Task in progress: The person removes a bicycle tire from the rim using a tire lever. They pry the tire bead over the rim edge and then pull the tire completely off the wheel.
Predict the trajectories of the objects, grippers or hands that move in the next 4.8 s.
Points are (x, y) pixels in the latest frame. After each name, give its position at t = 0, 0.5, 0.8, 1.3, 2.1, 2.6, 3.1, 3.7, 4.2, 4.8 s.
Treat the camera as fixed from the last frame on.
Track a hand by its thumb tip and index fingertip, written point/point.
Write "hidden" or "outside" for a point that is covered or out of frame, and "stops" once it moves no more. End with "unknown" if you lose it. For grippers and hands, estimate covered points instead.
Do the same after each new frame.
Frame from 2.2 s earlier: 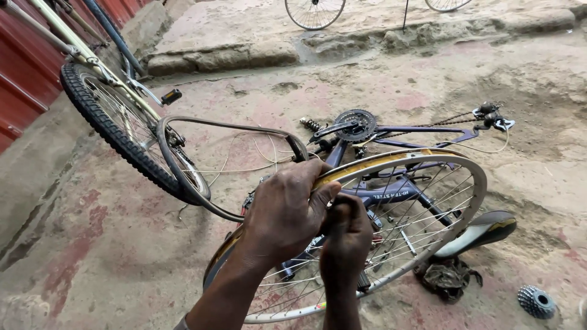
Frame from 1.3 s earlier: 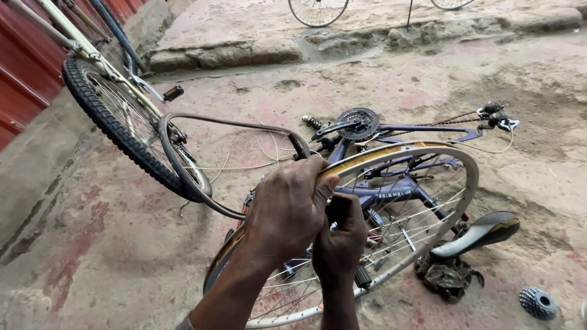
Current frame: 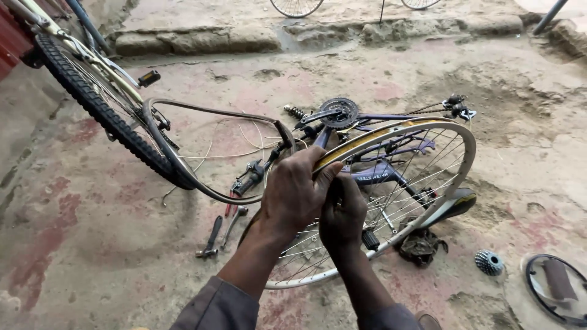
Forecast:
silver spoked bicycle wheel with yellow rim tape: (358, 204) (359, 211) (361, 218) (358, 215) (362, 212) (361, 209) (370, 209) (364, 209) (362, 209) (367, 208)
left hand: (341, 165)/(329, 164) (326, 158)/(333, 167) (317, 167)/(334, 165) (325, 160)/(327, 173) (325, 170)/(322, 165) (322, 157)/(319, 170) (327, 161)/(324, 170) (323, 161)/(320, 161) (324, 162)/(322, 158) (329, 162)/(327, 162)
right hand: (331, 183)/(328, 184) (338, 173)/(319, 193) (328, 173)/(319, 209) (320, 188)/(328, 176) (333, 174)/(315, 187) (329, 176)/(335, 175) (315, 192)/(330, 173) (311, 193)/(330, 168) (340, 184)/(317, 182) (334, 176)/(331, 176)

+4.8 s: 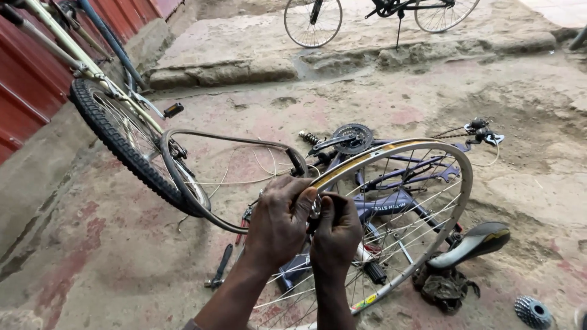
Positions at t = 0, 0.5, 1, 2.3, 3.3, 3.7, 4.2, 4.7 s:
small round metal spoke wrench: (316, 208) (313, 202) (347, 202) (316, 197) stops
left hand: (313, 188)/(312, 186) (307, 183)/(300, 205) (307, 188)/(313, 175) (309, 187)/(315, 176) (309, 186)/(316, 175) (311, 189)/(315, 176) stops
right hand: (323, 200)/(320, 199) (304, 214)/(314, 192) (331, 207)/(352, 196) (304, 208)/(320, 184) (308, 210)/(317, 189) (306, 209)/(321, 188) (307, 209)/(319, 191) (301, 210)/(322, 190)

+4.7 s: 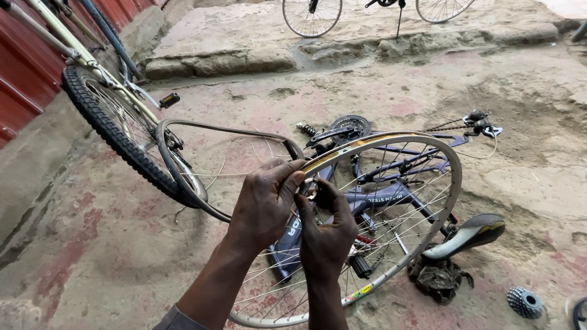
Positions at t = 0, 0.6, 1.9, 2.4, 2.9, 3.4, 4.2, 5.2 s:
silver spoked bicycle wheel with yellow rim tape: (343, 230) (344, 230) (359, 230) (351, 232) (351, 230) (349, 234) (342, 234) (356, 234)
left hand: (301, 175)/(306, 163) (303, 175)/(306, 163) (312, 180)/(318, 175) (313, 183)/(322, 169) (312, 183)/(313, 168) (314, 181)/(320, 170) (305, 186)/(297, 186) (327, 208)/(324, 177)
right hand: (296, 200)/(317, 179) (303, 198)/(315, 177) (329, 192)/(309, 199) (318, 178)/(299, 214) (300, 207)/(313, 190) (324, 182)/(303, 212) (298, 204)/(306, 197) (328, 199)/(304, 207)

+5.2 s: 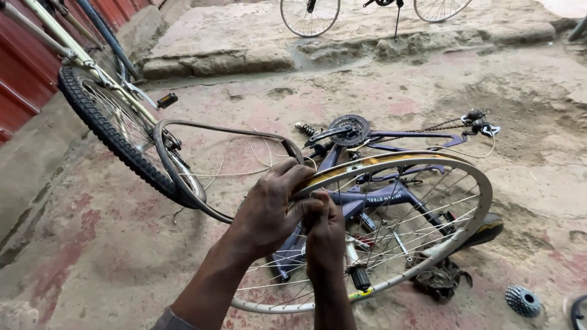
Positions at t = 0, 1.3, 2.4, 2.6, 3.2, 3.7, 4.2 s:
left hand: (326, 206)/(323, 175) (324, 218)/(331, 179) (339, 203)/(329, 174) (322, 216)/(326, 182) (335, 200)/(307, 195) (320, 224)/(332, 188) (334, 196)/(306, 195)
right hand: (327, 197)/(303, 205) (316, 195)/(300, 199) (329, 204)/(325, 206) (341, 200)/(321, 214) (334, 213)/(310, 206) (321, 196)/(308, 220) (322, 208)/(300, 210)

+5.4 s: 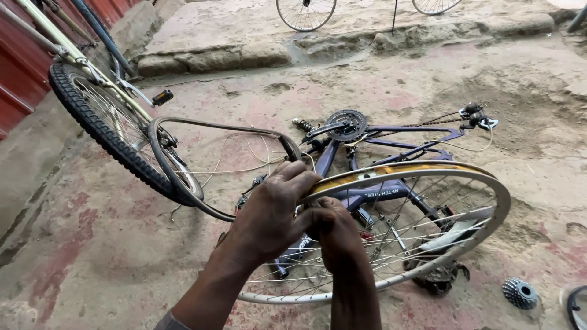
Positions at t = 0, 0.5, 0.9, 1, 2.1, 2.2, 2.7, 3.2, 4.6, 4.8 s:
silver spoked bicycle wheel with yellow rim tape: (363, 233) (353, 231) (362, 232) (356, 231) (355, 231) (354, 233) (355, 230) (351, 231) (355, 230) (349, 228)
left hand: (337, 214)/(319, 190) (317, 213)/(321, 179) (329, 198)/(309, 191) (319, 197)/(304, 190) (320, 217)/(327, 175) (319, 215)/(328, 179) (333, 193)/(308, 192) (331, 196)/(303, 190) (333, 197)/(307, 196) (330, 184)/(303, 190)
right hand: (308, 213)/(302, 206) (327, 189)/(306, 206) (328, 202)/(306, 202) (326, 206)/(304, 200) (328, 188)/(309, 209) (317, 192)/(306, 205) (328, 198)/(301, 206) (328, 202)/(305, 203) (327, 194)/(300, 208) (321, 195)/(299, 193)

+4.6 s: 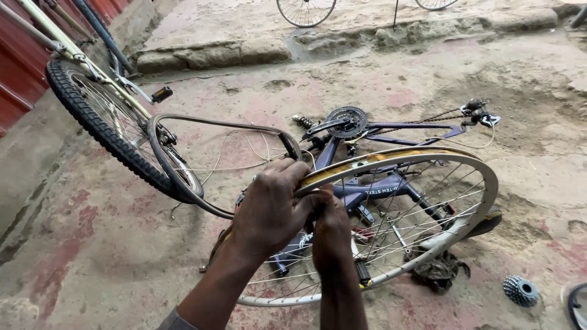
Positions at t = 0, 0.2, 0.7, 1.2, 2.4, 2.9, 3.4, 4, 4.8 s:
silver spoked bicycle wheel with yellow rim tape: (354, 226) (348, 224) (359, 227) (349, 227) (358, 222) (353, 223) (357, 225) (338, 235) (324, 248)
left hand: (333, 193)/(305, 193) (329, 180)/(302, 187) (322, 194)/(314, 183) (326, 192)/(298, 194) (324, 186)/(312, 180) (316, 194)/(319, 167) (324, 190)/(320, 173) (315, 186)/(309, 169) (301, 175)/(290, 170)
right hand: (326, 190)/(299, 205) (320, 192)/(299, 189) (330, 198)/(308, 201) (328, 199)/(305, 210) (323, 184)/(305, 206) (324, 184)/(307, 206) (321, 181)/(303, 202) (303, 200)/(307, 188) (297, 189)/(289, 193)

